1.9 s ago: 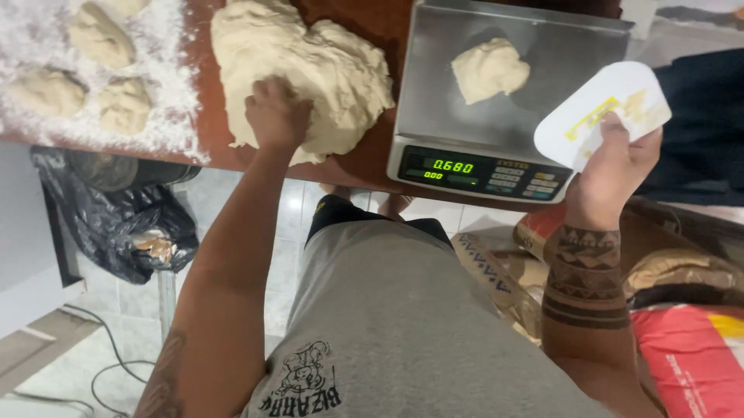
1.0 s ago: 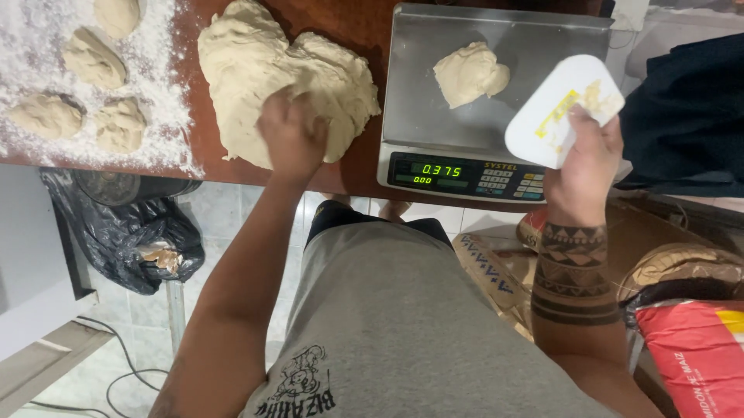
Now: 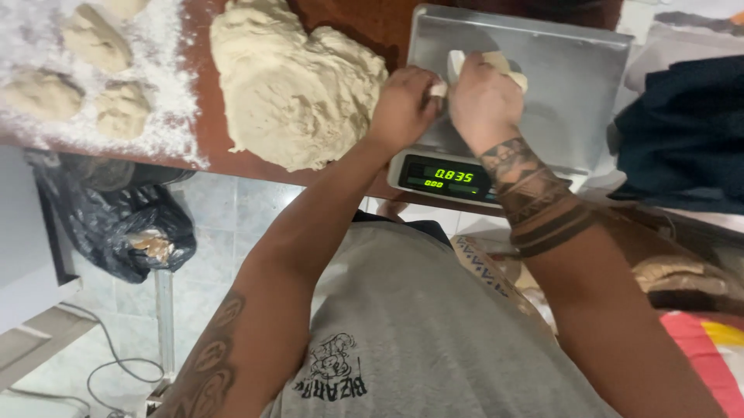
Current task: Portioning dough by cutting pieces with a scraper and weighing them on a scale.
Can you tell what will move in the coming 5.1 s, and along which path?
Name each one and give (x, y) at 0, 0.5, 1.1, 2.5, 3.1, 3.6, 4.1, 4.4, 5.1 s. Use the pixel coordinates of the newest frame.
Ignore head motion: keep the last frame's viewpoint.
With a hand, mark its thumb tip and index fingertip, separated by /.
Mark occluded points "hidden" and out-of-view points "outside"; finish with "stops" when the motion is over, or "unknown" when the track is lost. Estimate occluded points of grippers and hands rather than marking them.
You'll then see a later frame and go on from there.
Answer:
white plastic dough scraper: (458, 67) (534, 132) (577, 175) (579, 231) (425, 160) (371, 170) (274, 145) (213, 95) (211, 106)
dough portion: (498, 67) (498, 67) (498, 67) (473, 23) (93, 37) hidden hidden hidden hidden
left hand: (432, 101)/(438, 83) (311, 114)/(303, 107) (326, 130)/(322, 106) outside (107, 32)/(90, 9) outside (256, 148)/(211, 90) (270, 145)/(240, 107) (237, 152)/(216, 135)
right hand: (468, 81)/(481, 70) (536, 133)/(552, 124) (583, 183)/(594, 189) (591, 232)/(602, 227) (431, 159)/(446, 164) (369, 170)/(390, 164) (267, 131)/(298, 142) (221, 104)/(227, 97) (212, 116)/(221, 112)

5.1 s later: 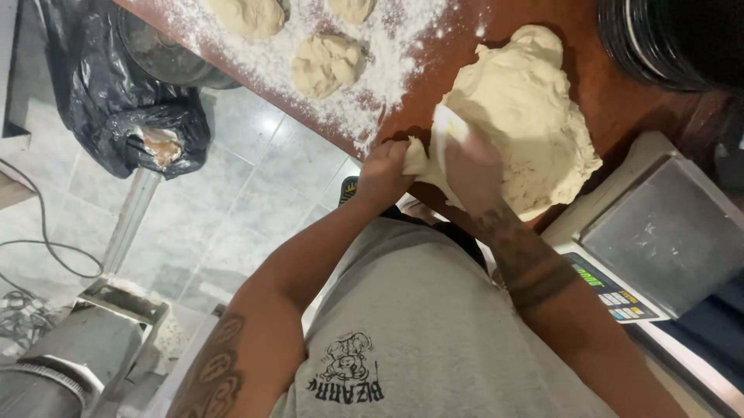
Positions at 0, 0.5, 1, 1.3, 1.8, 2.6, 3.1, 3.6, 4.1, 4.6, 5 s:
white plastic dough scraper: (449, 137) (425, 157) (529, 211) (616, 314) (632, 373) (721, 361) (704, 360) (565, 263) (450, 191) (513, 226) (566, 298)
dough portion: (421, 163) (406, 157) (457, 151) (587, 221) (694, 241) (679, 237) stops
small dough scrap: hidden hidden hidden hidden hidden hidden hidden hidden (430, 185) (397, 180) (572, 217)
left hand: (413, 169)/(406, 146) (402, 168)/(392, 140) (440, 129)/(451, 123) (656, 224)/(608, 159) (701, 274)/(734, 247) (484, 209)/(489, 175) (473, 186)/(505, 165) (467, 199)/(466, 167) (431, 193)/(425, 179) (399, 164)/(395, 159) (594, 193)/(600, 184)
right hand: (445, 148)/(456, 149) (431, 169)/(444, 168) (535, 209)/(546, 202) (626, 320)/(629, 312) (643, 382)/(642, 370) (729, 374)/outside (712, 373)/(730, 373) (565, 263)/(580, 264) (450, 207)/(465, 207) (514, 223)/(527, 214) (576, 301)/(574, 297)

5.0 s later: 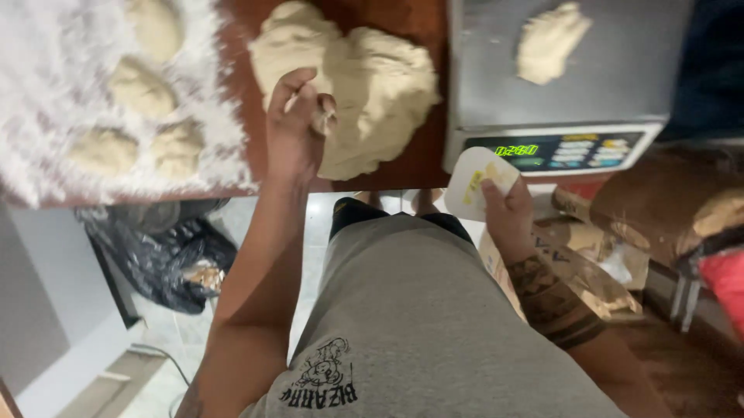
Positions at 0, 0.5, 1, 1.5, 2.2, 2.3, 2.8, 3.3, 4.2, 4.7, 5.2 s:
white plastic dough scraper: (480, 183) (586, 211) (610, 208) (631, 186) (690, 178) (676, 177) (511, 153) (391, 149) (529, 180) (597, 194) (612, 174)
dough portion: (551, 42) (551, 42) (562, 30) (537, 43) stops
small dough scrap: hidden hidden hidden hidden hidden hidden hidden (354, 127) (408, 92) (545, 82) hidden
left hand: (314, 88)/(312, 77) (594, 56)/(609, 15) (589, 41)/(573, 29) (393, 111)/(364, 69) (330, 140)/(336, 123) (332, 145)/(335, 127) (333, 153)/(324, 130) (355, 142)/(352, 111) (407, 90)/(412, 46) (524, 104)/(553, 89) (500, 77)/(524, 22)
right hand: (486, 179)/(492, 176) (597, 211)/(597, 206) (623, 210)/(624, 203) (639, 191)/(651, 179) (700, 185)/(723, 179) (686, 182)/(709, 178) (515, 156)/(524, 142) (390, 140)/(402, 129) (534, 175)/(537, 169) (611, 192)/(609, 183) (623, 176)/(625, 173)

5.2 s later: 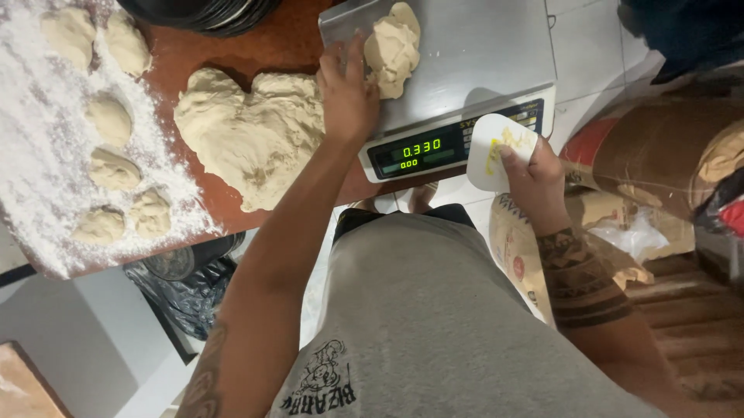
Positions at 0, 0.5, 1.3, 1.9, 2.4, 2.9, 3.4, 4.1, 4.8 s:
white plastic dough scraper: (501, 152) (527, 129) (393, 73) (387, 80) (504, 38) (545, 49) (534, 41) (548, 93) (585, 141)
dough portion: (392, 50) (392, 50) (392, 50) (392, 50) (392, 50) (392, 50) (392, 50) (410, 48) (373, 18)
left hand: (367, 88)/(357, 37) (328, 128)/(319, 102) (385, 107)/(372, 90) (296, 124)/(279, 111) (287, 164)/(268, 149) (277, 165)/(269, 166) (270, 153)/(268, 145) (423, 89)/(425, 24) outside
right hand: (507, 152)/(519, 147) (527, 125)/(539, 124) (400, 87)/(412, 73) (386, 78)/(397, 67) (511, 30)/(512, 10) (555, 43)/(562, 21) (546, 37)/(550, 19) (556, 90)/(568, 74) (597, 138)/(611, 123)

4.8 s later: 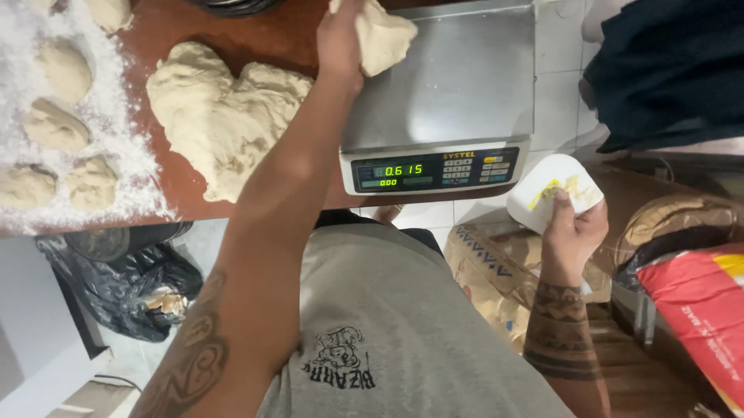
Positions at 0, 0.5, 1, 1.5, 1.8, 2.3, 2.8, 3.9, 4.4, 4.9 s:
white plastic dough scraper: (553, 193) (487, 159) (325, 141) (276, 159) (251, 162) (242, 156) (266, 170) (202, 187) (230, 194) (199, 197)
dough portion: (381, 37) (255, 137) (99, 149) (105, 58) (118, 69) stops
dough portion: hidden hidden hidden hidden hidden hidden hidden (254, 200) (235, 204) (227, 217)
left hand: outside/(364, 10) (221, 137)/(223, 127) (39, 144)/(48, 131) (85, 62)/(98, 51) (152, 160)/(139, 142) (226, 191)/(184, 170) (233, 177)/(194, 164) (243, 203)/(224, 198) (232, 217)/(217, 212) (207, 232)/(196, 219)
right hand: (564, 193)/(576, 182) (493, 155)/(505, 138) (325, 140)/(333, 125) (272, 153)/(291, 147) (245, 164)/(266, 160) (234, 152)/(261, 147) (259, 172)/(273, 164) (210, 185)/(213, 178) (242, 202)/(247, 194) (205, 206)/(207, 191)

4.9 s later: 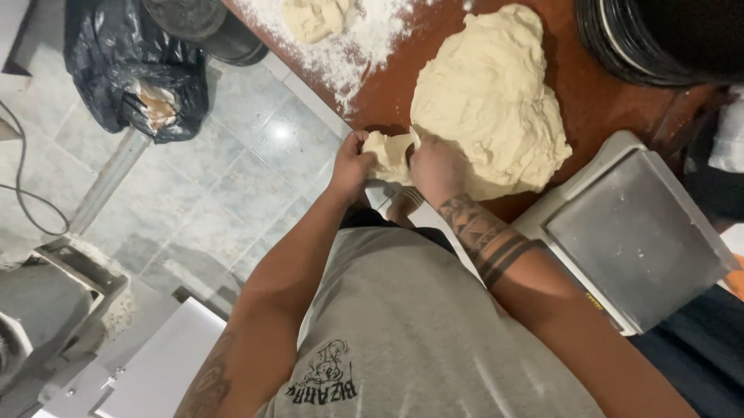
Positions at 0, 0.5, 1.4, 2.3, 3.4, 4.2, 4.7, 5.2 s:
white plastic dough scraper: (415, 139) (506, 199) (597, 331) (720, 365) (601, 280) (650, 358) (649, 366) (675, 352)
dough portion: (387, 157) (389, 140) (649, 259) (642, 239) stops
left hand: (371, 159)/(370, 137) (378, 93)/(415, 105) (637, 279)/(681, 271) (503, 185)/(532, 136) (473, 164)/(485, 154) (696, 237)/(722, 220) (724, 249)/(736, 229) (707, 263)/(702, 248)
right hand: (413, 152)/(426, 142) (500, 196)/(506, 192) (603, 336)/(593, 328) (722, 361)/(731, 367) (608, 284)/(618, 281) (660, 366)/(664, 361) (660, 374)/(659, 367) (684, 360)/(685, 354)

